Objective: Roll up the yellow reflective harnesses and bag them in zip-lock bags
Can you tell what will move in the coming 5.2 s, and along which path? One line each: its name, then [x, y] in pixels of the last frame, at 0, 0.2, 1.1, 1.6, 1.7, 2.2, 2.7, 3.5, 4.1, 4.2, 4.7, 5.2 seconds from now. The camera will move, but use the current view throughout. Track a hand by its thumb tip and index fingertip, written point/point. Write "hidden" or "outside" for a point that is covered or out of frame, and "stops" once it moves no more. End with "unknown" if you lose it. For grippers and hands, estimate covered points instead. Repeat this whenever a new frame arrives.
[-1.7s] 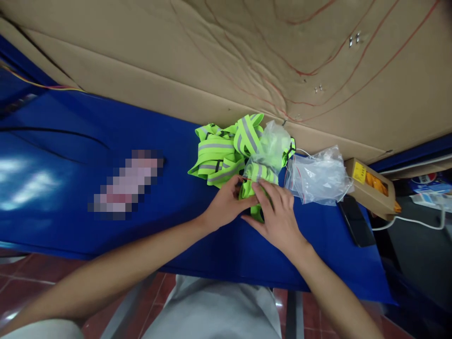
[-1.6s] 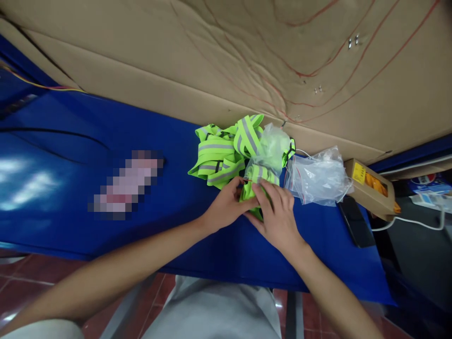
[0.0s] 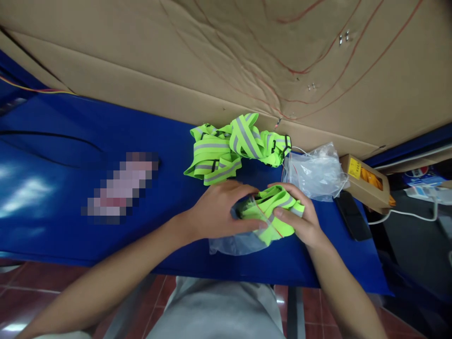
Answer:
yellow reflective harness: [272, 213] [274, 213] [266, 218] [259, 228] [260, 229] [261, 219] [262, 224] [257, 197] [252, 187] [254, 190] [253, 193] [250, 202]
clear zip-lock bag: [240, 237] [239, 238] [234, 246] [233, 256] [236, 257] [235, 248] [236, 260] [248, 246] [251, 233] [255, 235] [269, 231] [272, 239]
left hand: [268, 228]/[260, 198] [271, 224]/[263, 218] [272, 226]/[263, 222] [271, 234]/[263, 235] [273, 236]/[268, 234] [270, 226]/[263, 212] [272, 246]/[271, 232] [262, 202]/[260, 180] [256, 193]/[254, 178] [259, 198]/[252, 183] [261, 198]/[245, 170] [257, 189]/[247, 189]
right hand: [276, 209]/[274, 187] [274, 213]/[276, 186] [265, 211]/[263, 196] [257, 202]/[257, 209] [258, 202]/[258, 209] [268, 196]/[266, 200] [263, 210]/[261, 208] [295, 184]/[286, 185] [271, 198]/[276, 200] [276, 195]/[279, 198] [269, 197]/[259, 197] [255, 212]/[254, 199]

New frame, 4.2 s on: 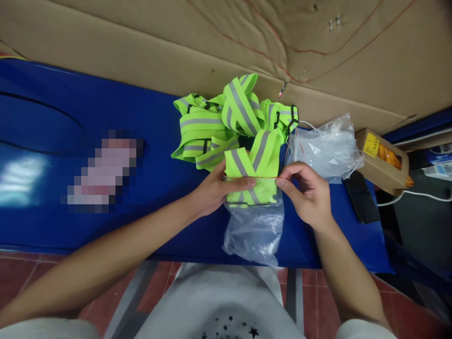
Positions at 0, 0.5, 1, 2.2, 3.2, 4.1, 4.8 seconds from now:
yellow reflective harness: [253, 173] [251, 178] [248, 187] [245, 198] [243, 164] [260, 165] [278, 162]
clear zip-lock bag: [254, 224] [270, 221] [273, 228] [250, 247] [291, 173] [272, 139] [296, 135]
left hand: [258, 183]/[251, 165] [261, 184]/[241, 150] [256, 173]/[245, 173] [256, 174]/[252, 169] [228, 145]/[219, 137] [259, 185]/[260, 178] [262, 180]/[260, 184]
right hand: [279, 180]/[282, 182] [270, 182]/[260, 181] [254, 198]/[254, 184] [272, 193]/[271, 196] [250, 199]/[254, 178] [257, 182]/[253, 178] [273, 178]/[269, 173]

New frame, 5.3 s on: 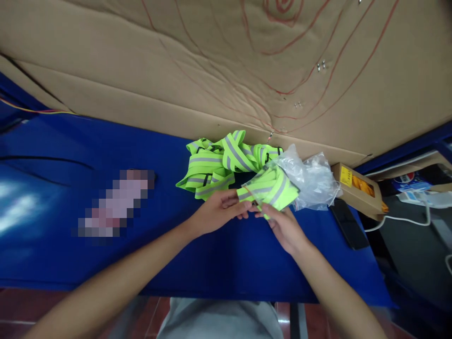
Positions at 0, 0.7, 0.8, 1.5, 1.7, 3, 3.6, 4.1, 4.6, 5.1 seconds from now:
yellow reflective harness: [270, 191] [270, 242] [270, 239] [249, 228] [242, 245] [242, 234] [241, 238] [243, 246] [244, 254] [245, 259]
clear zip-lock bag: [279, 181] [267, 251] [265, 252] [250, 227] [242, 243] [242, 231] [241, 234] [241, 244] [243, 250] [244, 255]
left hand: [253, 204]/[248, 209] [260, 252]/[255, 225] [265, 240]/[256, 228] [257, 208]/[254, 201] [261, 220]/[260, 216] [243, 192]/[251, 201] [241, 191]/[249, 202] [246, 200]/[252, 206] [250, 208]/[258, 213] [253, 214]/[253, 219]
right hand: [259, 205]/[254, 199] [411, 244]/[324, 239] unknown

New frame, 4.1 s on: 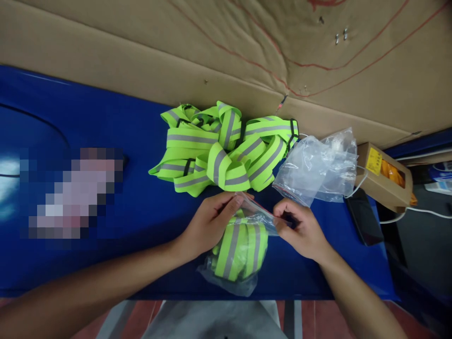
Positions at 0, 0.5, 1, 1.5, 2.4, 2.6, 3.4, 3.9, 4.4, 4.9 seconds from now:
yellow reflective harness: [240, 248] [242, 258] [243, 263] [240, 274] [253, 240] [255, 246] outside [23, 98] stops
clear zip-lock bag: [239, 245] [240, 252] [241, 259] [238, 268] [253, 236] [256, 239] outside [24, 95] stops
yellow reflective harness: [245, 163] [245, 163] [245, 163] [245, 163] [245, 163] [245, 163] [245, 163] [256, 176] [254, 199] [249, 213]
left hand: [245, 196]/[254, 202] [250, 206]/[260, 210] [255, 214]/[254, 219] [257, 226]/[254, 231] [263, 232]/[264, 197] [266, 264]/[265, 233] outside [242, 223]/[249, 185] [235, 237]/[255, 217] [246, 263]/[262, 244]
right hand: [273, 217]/[277, 223] [268, 221]/[271, 227] [263, 228]/[263, 231] [259, 234]/[258, 233] [283, 213]/[285, 220] [315, 210]/[291, 220] [262, 218]/[261, 225] [276, 208]/[268, 204] [275, 210]/[269, 198] [263, 214]/[256, 195]

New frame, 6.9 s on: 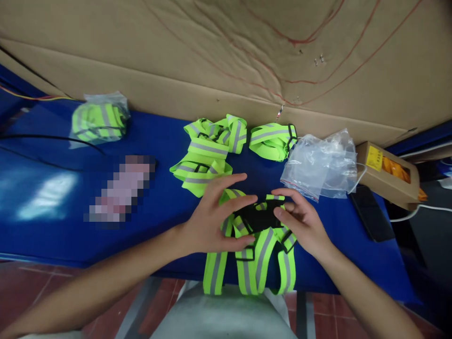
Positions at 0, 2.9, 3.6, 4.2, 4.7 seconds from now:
yellow reflective harness: [254, 235] [240, 194] [257, 197] [254, 198] [254, 199]
right hand: [274, 209]/[271, 196] outside [297, 203]/[273, 181] [292, 207]/[277, 180] [293, 207]/[277, 181]

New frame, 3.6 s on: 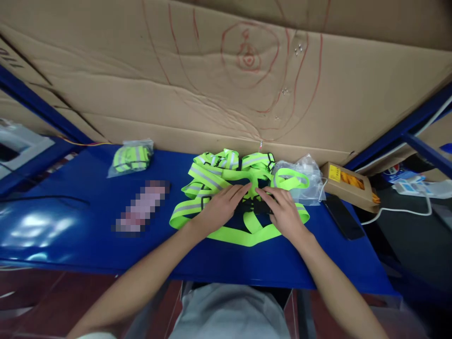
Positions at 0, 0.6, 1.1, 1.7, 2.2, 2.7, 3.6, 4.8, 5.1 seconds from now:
yellow reflective harness: [247, 207] [244, 207] [245, 208] [244, 205] [257, 207] [254, 195] [255, 193] [240, 185] [250, 183]
left hand: [228, 204]/[251, 186] [229, 202]/[247, 183] [230, 202]/[248, 183] [235, 208]/[255, 189] [265, 198]/[253, 140] [256, 187]/[262, 184] [274, 184]/[277, 172] [259, 154]/[264, 153] [266, 170]/[268, 166]
right hand: [276, 208]/[255, 190] [273, 211]/[257, 189] [273, 211]/[257, 190] [261, 214]/[251, 193] [268, 210]/[267, 177] [277, 175]/[267, 158] [263, 173]/[277, 128] [254, 189]/[244, 169] [268, 167]/[262, 149]

